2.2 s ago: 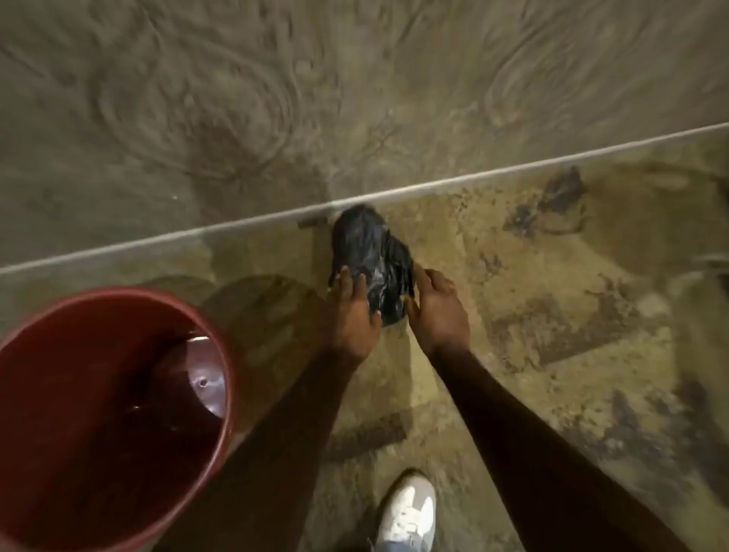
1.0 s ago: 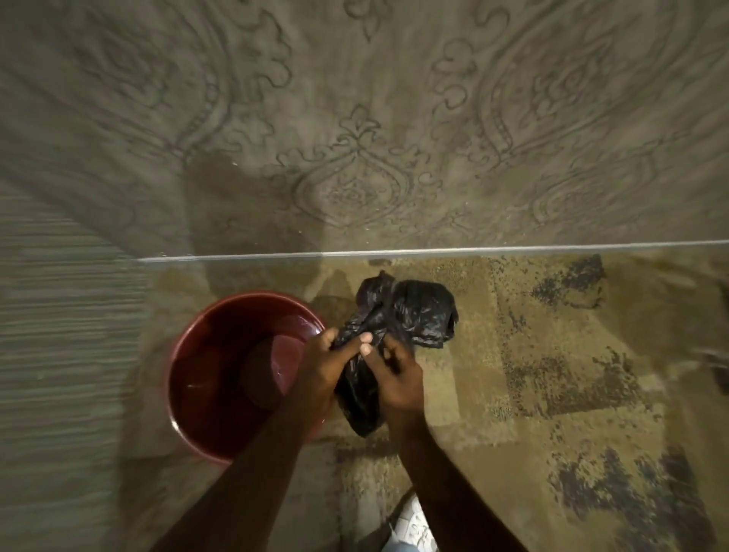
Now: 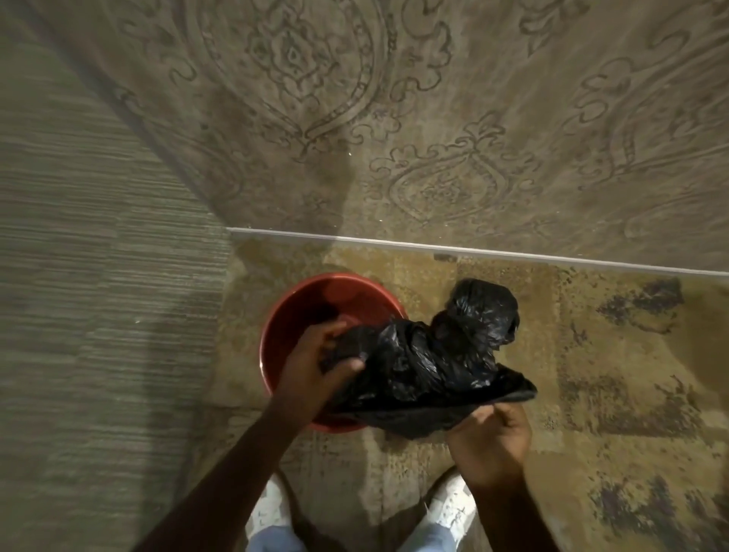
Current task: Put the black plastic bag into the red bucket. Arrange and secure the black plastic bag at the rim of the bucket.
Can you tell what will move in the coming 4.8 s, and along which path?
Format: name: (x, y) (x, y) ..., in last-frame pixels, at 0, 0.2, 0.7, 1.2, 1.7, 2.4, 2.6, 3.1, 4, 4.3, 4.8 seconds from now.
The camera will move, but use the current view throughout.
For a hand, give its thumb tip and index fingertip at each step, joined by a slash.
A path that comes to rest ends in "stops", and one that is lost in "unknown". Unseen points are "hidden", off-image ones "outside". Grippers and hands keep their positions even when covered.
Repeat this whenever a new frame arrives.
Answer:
black plastic bin liner: (416, 376) (421, 375) (418, 402) (366, 443) (337, 357) (338, 365) (332, 369) (329, 348) stops
left hand: (361, 362)/(349, 330) (390, 354)/(386, 334) (330, 284)/(339, 294) (312, 306)/(313, 307) (344, 413)/(342, 402) (323, 369)/(321, 373) (322, 317)/(324, 325) (286, 275)/(284, 284) (265, 352)/(269, 355) (253, 341)/(255, 349) (260, 343)/(257, 346)
right hand: (480, 385)/(460, 361) (482, 356)/(465, 352) (499, 411)/(488, 409) (316, 374)/(317, 357) (321, 372)/(319, 357) (362, 381)/(343, 386) (325, 372)/(315, 353) (351, 291)/(357, 268) (403, 337)/(407, 322) (407, 330)/(406, 332) (395, 343)/(402, 348)

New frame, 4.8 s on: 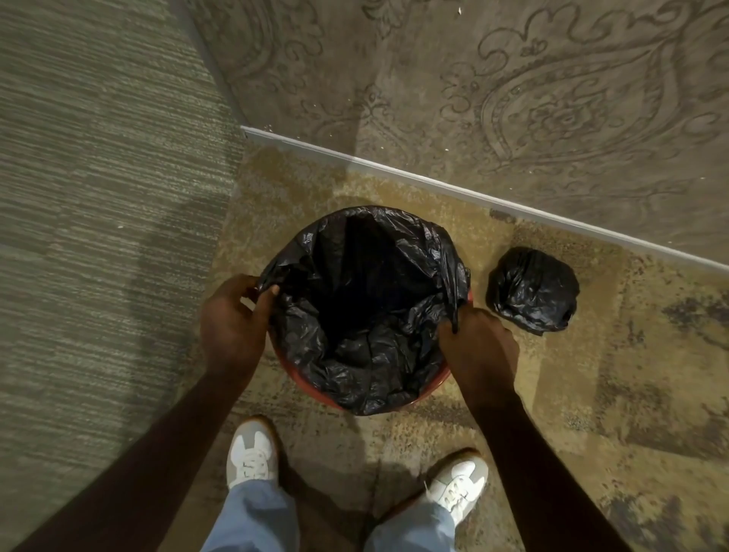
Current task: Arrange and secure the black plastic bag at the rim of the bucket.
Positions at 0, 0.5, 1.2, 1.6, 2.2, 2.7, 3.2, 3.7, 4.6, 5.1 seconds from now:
black plastic bin liner: (367, 310) (361, 288) (370, 306) (368, 321) (363, 305) (364, 309) (361, 318) (368, 311) (370, 316) (368, 319)
red bucket: (369, 312) (369, 312) (369, 312) (369, 312) (369, 312) (369, 312) (369, 312) (369, 312) (369, 312) (368, 330)
left hand: (272, 284)/(268, 287) (232, 299)/(258, 294) (263, 343)/(287, 333) (274, 340)/(298, 339) (270, 362)/(282, 352) (241, 392)/(277, 377) (288, 403)/(300, 387) (265, 362)/(280, 359) (342, 304)/(352, 291) (286, 284)/(279, 279)
right hand: (449, 315)/(455, 322) (479, 321)/(465, 315) (480, 325)/(474, 320) (463, 340)/(450, 332) (458, 318)/(449, 315) (460, 344)/(451, 339) (449, 356)/(448, 340) (460, 330)/(454, 329) (379, 306)/(380, 294) (460, 293)/(458, 275)

